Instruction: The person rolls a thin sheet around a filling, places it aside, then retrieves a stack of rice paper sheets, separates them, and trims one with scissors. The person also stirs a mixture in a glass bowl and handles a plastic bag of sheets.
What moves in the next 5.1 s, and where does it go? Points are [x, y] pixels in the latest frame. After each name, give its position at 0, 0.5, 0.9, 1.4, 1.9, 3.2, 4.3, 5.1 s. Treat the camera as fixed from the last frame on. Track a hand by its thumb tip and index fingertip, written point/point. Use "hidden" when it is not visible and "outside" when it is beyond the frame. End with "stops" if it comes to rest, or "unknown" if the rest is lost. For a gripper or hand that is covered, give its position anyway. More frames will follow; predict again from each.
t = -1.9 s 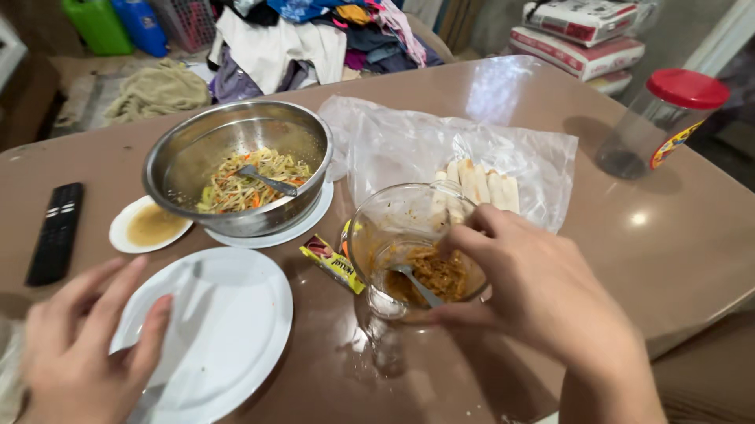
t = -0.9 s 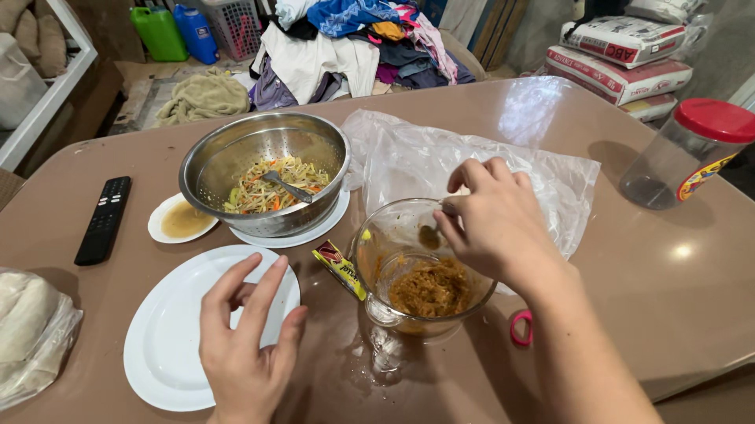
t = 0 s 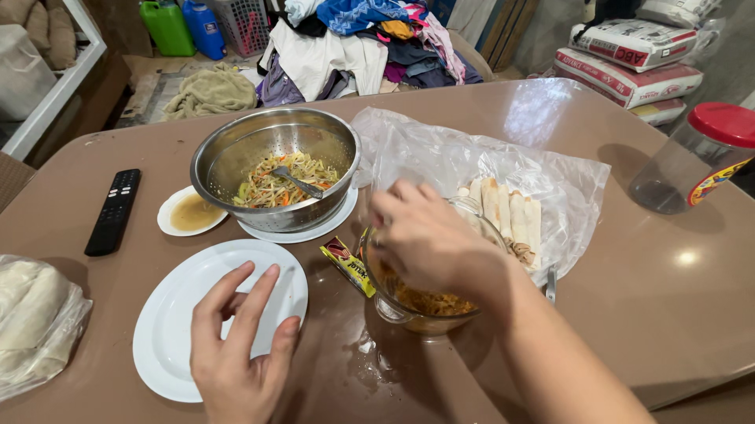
metal spoon: [434, 232] [424, 230] [427, 272] [431, 240] [444, 246] [423, 232] [429, 269] [473, 273]
left hand: [297, 314]/[271, 274] [298, 313]/[271, 273] [296, 313]/[270, 274] [298, 314]/[273, 276] [297, 318]/[270, 278] [288, 316]/[265, 281] [301, 409]/[264, 376] outside/[299, 405]
right hand: [386, 257]/[391, 246] [430, 229]/[441, 218] [442, 266]/[451, 260] [445, 237]/[455, 228] [464, 232]/[467, 229] [433, 230]/[442, 216] [449, 269]/[436, 261] [488, 271]/[467, 261]

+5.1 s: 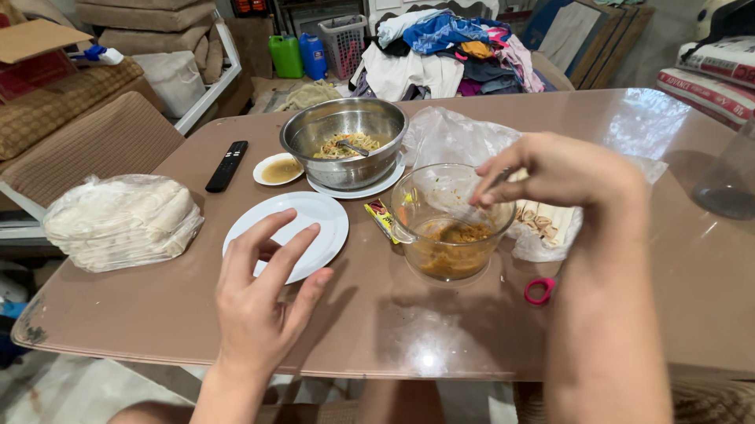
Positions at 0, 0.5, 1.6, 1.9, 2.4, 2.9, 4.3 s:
metal spoon: [472, 208] [455, 215] [464, 219] [442, 219] [495, 222] [466, 239] hidden
left hand: [330, 268]/[312, 229] [320, 286]/[304, 248] [287, 309]/[271, 274] [286, 310]/[270, 275] [289, 307]/[275, 274] [246, 291]/[236, 267] outside
right hand: [483, 205]/[469, 199] [476, 210]/[465, 204] [483, 211]/[473, 210] [474, 207]/[463, 206] [516, 216]/[508, 213] [447, 198]/[449, 179] outside

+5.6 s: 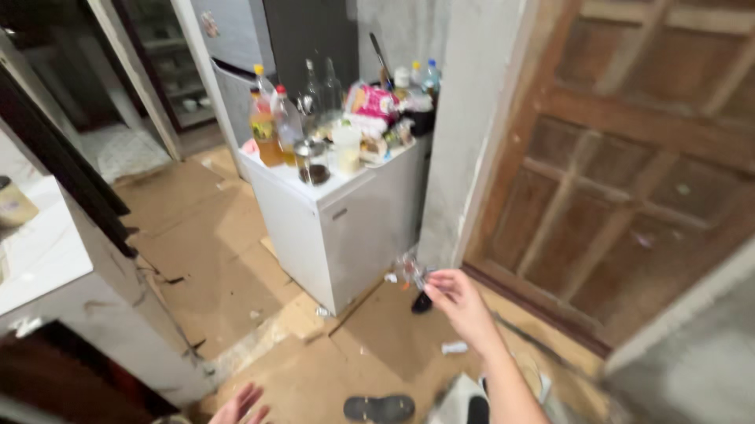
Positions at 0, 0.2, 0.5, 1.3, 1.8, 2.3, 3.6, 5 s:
small knotted plastic bag of wrapper sheets: hidden hidden hidden hidden [369, 159] [369, 159] [369, 157] [359, 91]
left hand: [236, 386]/[251, 374] [292, 306]/[302, 299] [322, 228]/[335, 228] [327, 150]/[328, 149] [330, 143]/[331, 143] [338, 117]/[337, 118] [344, 101]/[342, 104] [345, 96]/[343, 99]
right hand: [430, 276]/[432, 267] [442, 239]/[444, 237] [436, 186]/[437, 187] [391, 121]/[397, 121] [372, 99]/[375, 97] [373, 111]/[374, 109] [372, 140]/[369, 136] [359, 66]/[355, 67]

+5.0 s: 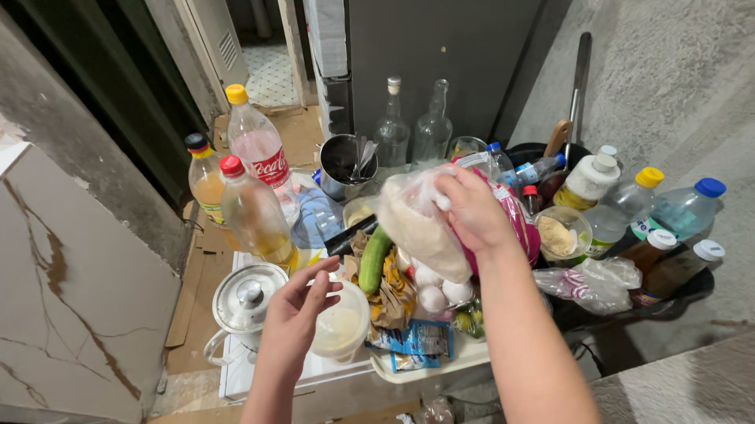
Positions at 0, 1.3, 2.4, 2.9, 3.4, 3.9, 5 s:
small knotted plastic bag of wrapper sheets: [422, 224] outside hidden hidden hidden hidden hidden
left hand: [324, 275]/[336, 261] outside unknown
right hand: [436, 180]/[426, 176] outside unknown

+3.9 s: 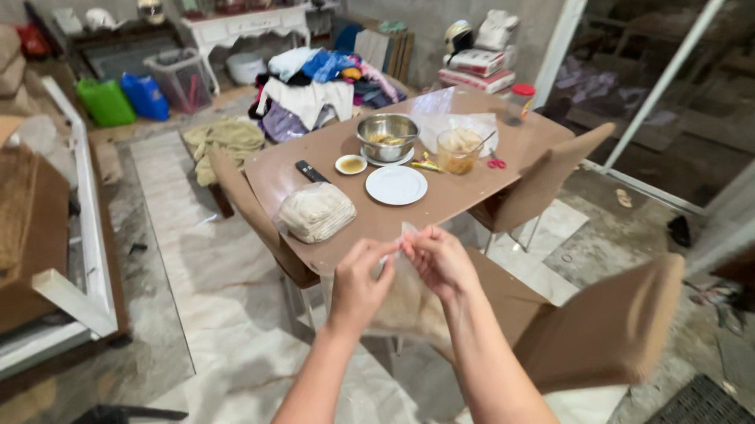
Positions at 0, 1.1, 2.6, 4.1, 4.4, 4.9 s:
small knotted plastic bag of wrapper sheets: [401, 300] [342, 153] [339, 159] [356, 150] [372, 122] [375, 118]
left hand: [390, 265]/[394, 248] [323, 120]/[316, 107] [301, 106]/[310, 95] [298, 141]/[311, 140] [338, 168]/[332, 179] [342, 159]/[341, 175]
right hand: [412, 241]/[419, 244] [352, 108]/[356, 109] [363, 160]/[356, 165] [376, 129]/[376, 131] [374, 110]/[375, 113] [373, 101]/[375, 102]

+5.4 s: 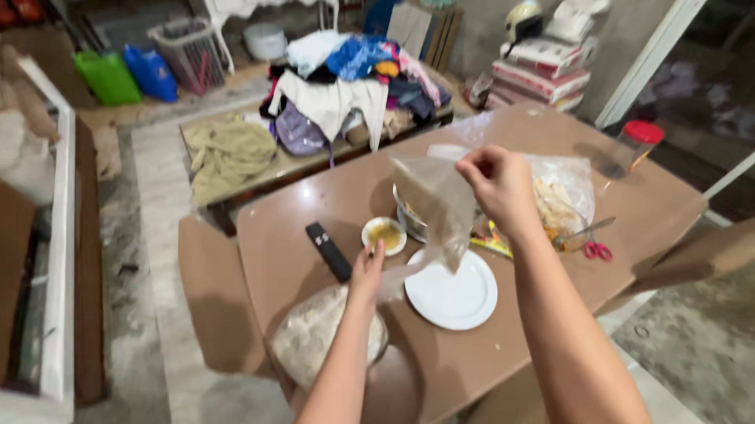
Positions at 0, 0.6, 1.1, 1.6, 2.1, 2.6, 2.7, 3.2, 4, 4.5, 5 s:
small knotted plastic bag of wrapper sheets: [436, 206] [427, 227] [434, 236] [436, 234] [427, 237] [423, 231] [423, 229] [431, 253] [417, 240] [431, 259] [428, 268]
left hand: [383, 247]/[372, 251] [399, 254]/[385, 241] [398, 205]/[391, 205] [402, 194]/[405, 183] [417, 211]/[420, 213] [409, 189]/[411, 195] [410, 191]/[409, 196] [421, 209]/[419, 224] [382, 192]/[376, 208] [409, 195]/[401, 200] [436, 188]/[425, 195]
right hand: [458, 175]/[459, 177] [442, 195]/[445, 197] [460, 179]/[467, 180] [455, 220]/[448, 214] [452, 214]/[455, 205] [450, 210]/[452, 207] [454, 204]/[457, 202] [440, 206]/[441, 206] [461, 207]/[475, 226] [454, 259]/[441, 239] [429, 249]/[423, 235]

